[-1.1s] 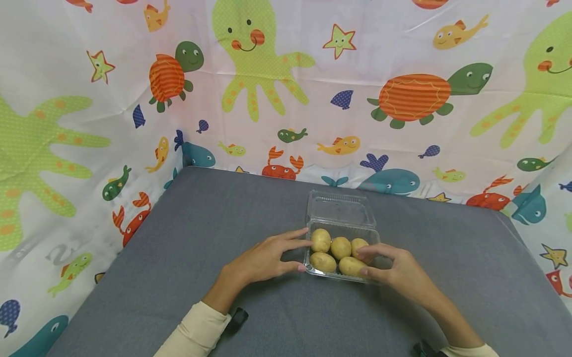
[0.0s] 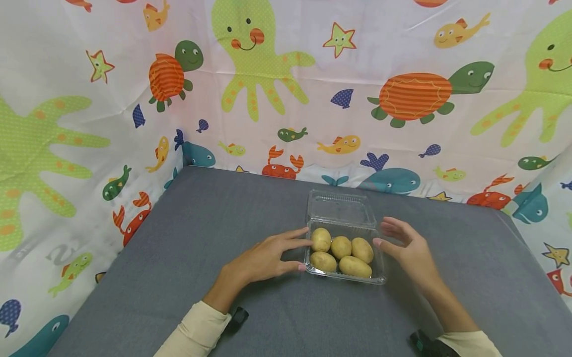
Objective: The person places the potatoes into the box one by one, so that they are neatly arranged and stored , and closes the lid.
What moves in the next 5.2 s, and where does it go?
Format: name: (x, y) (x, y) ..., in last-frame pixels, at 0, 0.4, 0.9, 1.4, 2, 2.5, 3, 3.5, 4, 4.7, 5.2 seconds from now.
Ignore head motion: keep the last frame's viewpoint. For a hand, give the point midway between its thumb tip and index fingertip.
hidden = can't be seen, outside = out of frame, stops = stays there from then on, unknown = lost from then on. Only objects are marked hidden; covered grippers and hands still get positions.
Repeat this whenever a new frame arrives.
right hand: (379, 227) (377, 225) (377, 225) (379, 226) (381, 227) (384, 227) (392, 232) (388, 234) (387, 241) (385, 246) (383, 251)

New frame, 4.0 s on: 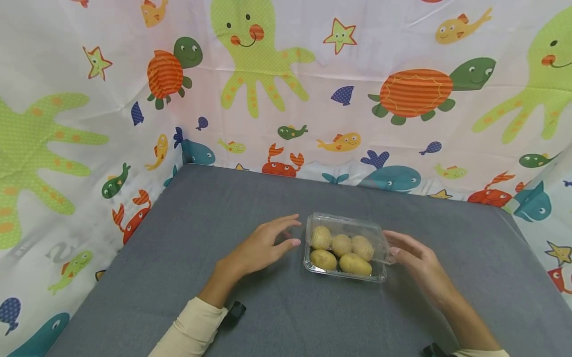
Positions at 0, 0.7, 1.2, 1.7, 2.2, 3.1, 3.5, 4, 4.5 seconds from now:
left hand: (304, 234) (310, 234) (311, 240) (312, 245) stops
right hand: (388, 239) (385, 244) (383, 249) (383, 252) stops

